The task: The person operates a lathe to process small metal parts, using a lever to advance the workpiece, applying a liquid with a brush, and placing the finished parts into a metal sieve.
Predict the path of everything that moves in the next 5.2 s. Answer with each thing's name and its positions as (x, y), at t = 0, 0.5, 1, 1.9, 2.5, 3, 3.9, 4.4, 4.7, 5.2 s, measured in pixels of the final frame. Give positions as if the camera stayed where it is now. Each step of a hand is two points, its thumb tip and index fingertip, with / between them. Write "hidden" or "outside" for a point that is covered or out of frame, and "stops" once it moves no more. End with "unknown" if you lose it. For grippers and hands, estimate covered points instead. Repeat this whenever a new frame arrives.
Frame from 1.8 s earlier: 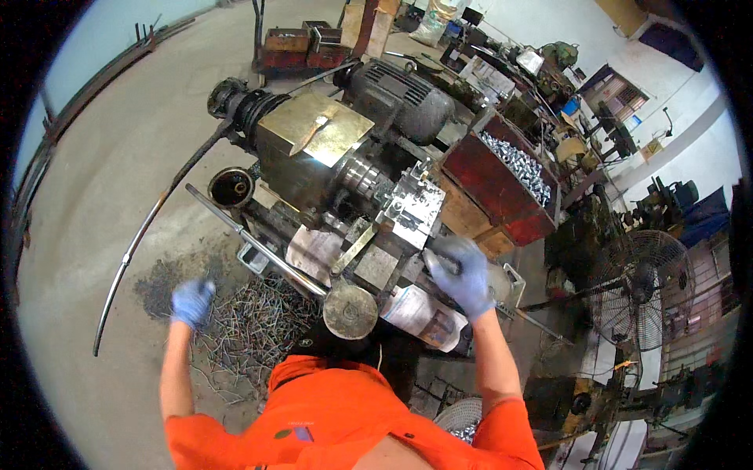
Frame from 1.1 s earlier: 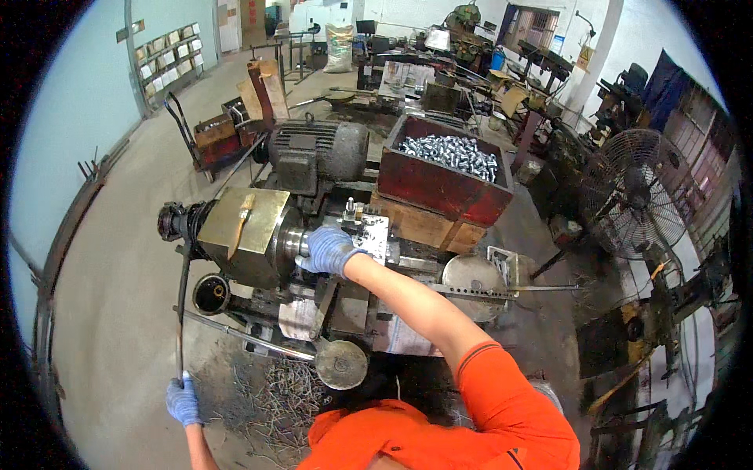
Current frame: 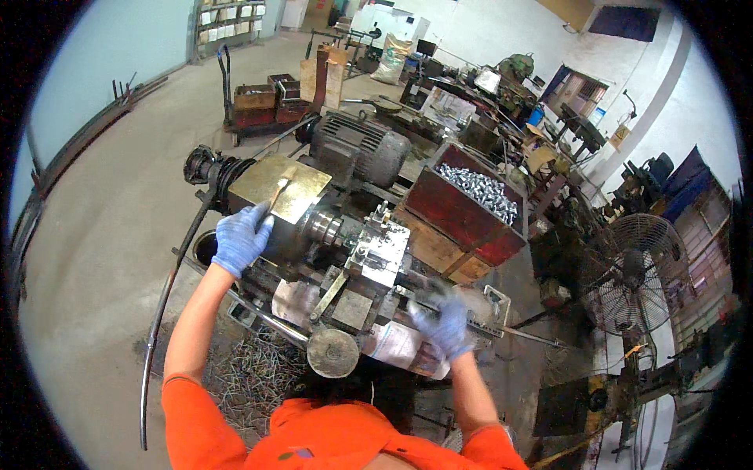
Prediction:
wooden-handled brush: (277, 196) (308, 238) (326, 261) (287, 194) stops
long steel clamping lever: (159, 311) (159, 311) (159, 311) (159, 311) (159, 311) (159, 311) (170, 289) (170, 287) (165, 277) (135, 258)
small silver metal fitting: hidden hidden hidden hidden (472, 447) (499, 439) (348, 234) stops
left hand: (270, 220)/(264, 204) (313, 243)/(313, 230) (327, 262)/(325, 258) (214, 206)/(217, 203) (279, 286)/(271, 295) (282, 294)/(270, 299) (153, 322)/(156, 336) (160, 329)/(152, 328) (149, 325)/(143, 323) (131, 271)/(127, 265)
right hand: (410, 309)/(420, 294) (425, 357)/(431, 352) (422, 363)/(426, 359) (498, 413)/(496, 419) (477, 443)/(485, 447) (512, 435)/(505, 431) (330, 251)/(352, 242) (325, 212)/(343, 224) (329, 223)/(344, 225) (346, 230)/(355, 226)

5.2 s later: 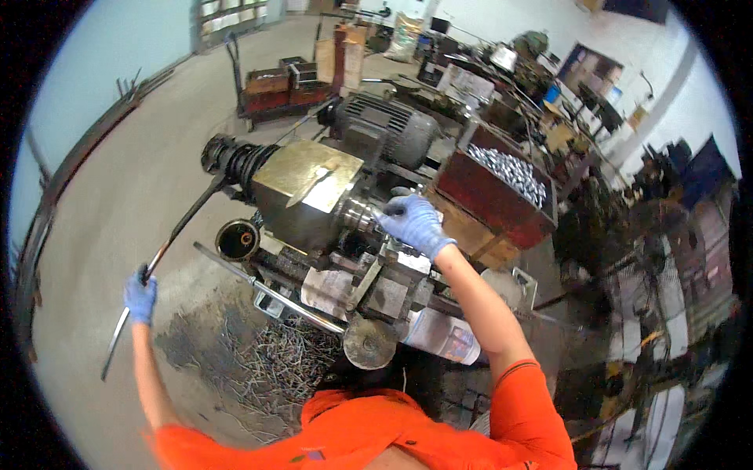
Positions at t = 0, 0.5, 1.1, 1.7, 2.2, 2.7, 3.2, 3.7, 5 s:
long steel clamping lever: (153, 264) (166, 288) stops
chrome feed lever with round hub: (265, 289) (265, 289) (270, 292) (260, 291) (260, 289) (260, 287) (260, 288) (259, 288) (248, 285)
steel carriage lever: (559, 322) (559, 322) (551, 322) (528, 384) (526, 389) (524, 391) (524, 392) (523, 394) (517, 402)
shiny metal tool block: (409, 241) (409, 241) (409, 230) (395, 232) (399, 231) (400, 230) stops
left hand: (149, 273)/(144, 267) (262, 298)/(254, 293) (225, 259)/(217, 257) (262, 253)/(251, 256) (262, 251)/(253, 251) (262, 251)/(253, 250) (262, 251)/(253, 250) (262, 251)/(253, 248) (249, 245)/(243, 242)
right hand: (378, 217)/(387, 212) (521, 315)/(527, 315) (544, 328)/(556, 318) (538, 426)/(545, 432) (532, 432)/(538, 436) (530, 434)/(537, 437) (526, 434)/(535, 439) (529, 436)/(535, 441) (520, 442)/(528, 445)

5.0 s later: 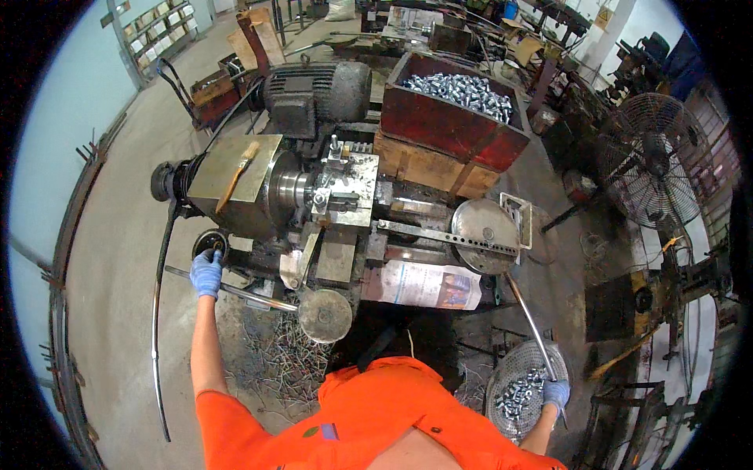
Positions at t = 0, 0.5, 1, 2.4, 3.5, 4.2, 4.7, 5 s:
steel carriage lever: (538, 338) (538, 342) (536, 342) (561, 299) (558, 260) stops
left hand: (219, 252)/(214, 251) (218, 252)/(212, 251) (217, 253)/(212, 251) (220, 255)/(216, 259) (266, 299)/(260, 298) (243, 312)/(240, 313) (219, 304)/(220, 303) (171, 309)/(171, 303)
right hand: (549, 382)/(558, 384) (545, 383)/(556, 387) (543, 385)/(556, 389) (563, 297)/(572, 296) (470, 280)/(475, 278) (349, 228)/(352, 234) (346, 213)/(346, 208) (298, 181)/(319, 178)

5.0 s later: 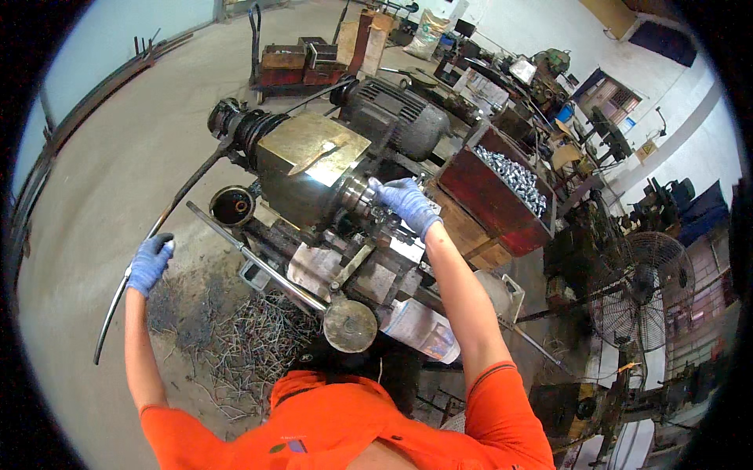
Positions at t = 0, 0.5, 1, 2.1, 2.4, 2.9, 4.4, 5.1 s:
long steel clamping lever: (151, 237) (146, 243) (161, 259) (186, 263) stops
small silver metal fitting: (376, 203) (378, 204) (369, 200) (380, 287) (389, 288) (395, 295) (393, 287) hidden
left hand: (169, 243)/(170, 237) (132, 250)/(130, 257) (162, 273)/(153, 287) (378, 277)/(374, 292) (375, 281)/(386, 292) (373, 294)/(388, 294) (374, 285)/(391, 287) (299, 221)/(302, 219)
right hand: (369, 191)/(382, 197) (370, 199)/(381, 200) (349, 212)/(374, 210) (377, 318)/(381, 298) (388, 322)/(389, 305) (397, 321)/(395, 309) (387, 315)/(387, 303) (486, 175)/(497, 164)

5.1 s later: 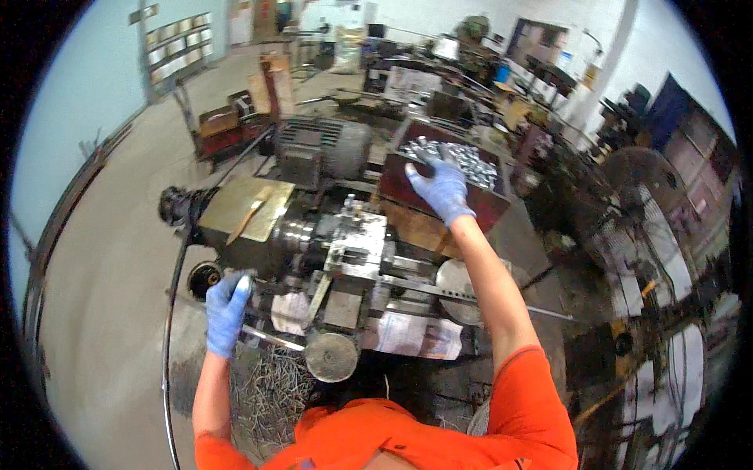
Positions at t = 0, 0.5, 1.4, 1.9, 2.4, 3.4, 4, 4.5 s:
wooden-handled brush: (248, 214) (251, 219) (287, 250) (307, 261) (220, 207) hidden (238, 215) (238, 215)
small silver metal fitting: hidden hidden hidden hidden hidden (516, 404) (434, 327) (386, 324)
left hand: (247, 279)/(252, 277) (251, 239)/(243, 222) (283, 260)/(281, 248) (305, 270)/(306, 260) (216, 229)/(212, 213) (185, 241)/(183, 247) (403, 309)/(408, 319) (391, 320)/(390, 326)
right hand: (409, 173)/(419, 158) (404, 342)/(404, 335) (423, 347)/(423, 342) (436, 352)/(436, 348) (440, 360)/(443, 357) (517, 400)/(524, 403) (427, 356)/(434, 342) (379, 353)/(385, 336)

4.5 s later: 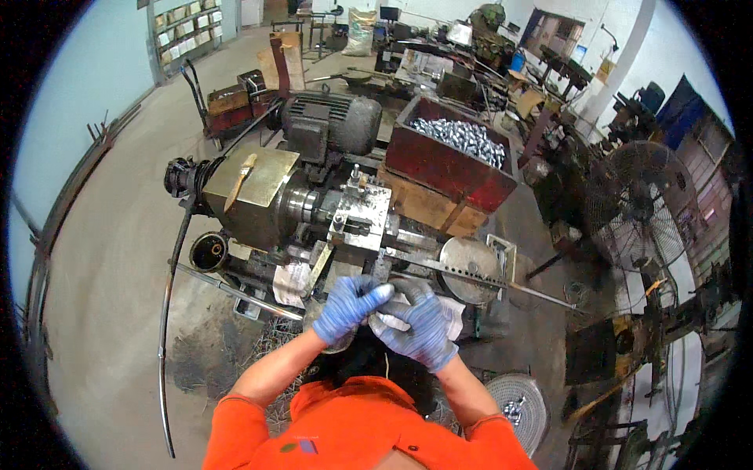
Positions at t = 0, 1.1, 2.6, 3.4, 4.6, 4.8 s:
long steel clamping lever: (165, 317) (167, 309) (142, 287) (148, 319) stops
small silver metal fitting: (384, 294) (328, 216) (324, 207) (317, 204) hidden hidden
left hand: (388, 290)/(388, 297) (164, 335)/(159, 332) (125, 323)/(122, 319) (149, 333)/(149, 337) (148, 349)/(151, 353) (149, 339)/(153, 343)
right hand: (375, 323)/(382, 306) (317, 231)/(336, 220) (301, 222)/(327, 214) (303, 213)/(326, 204) (328, 202)/(344, 196) (323, 202)/(341, 197)

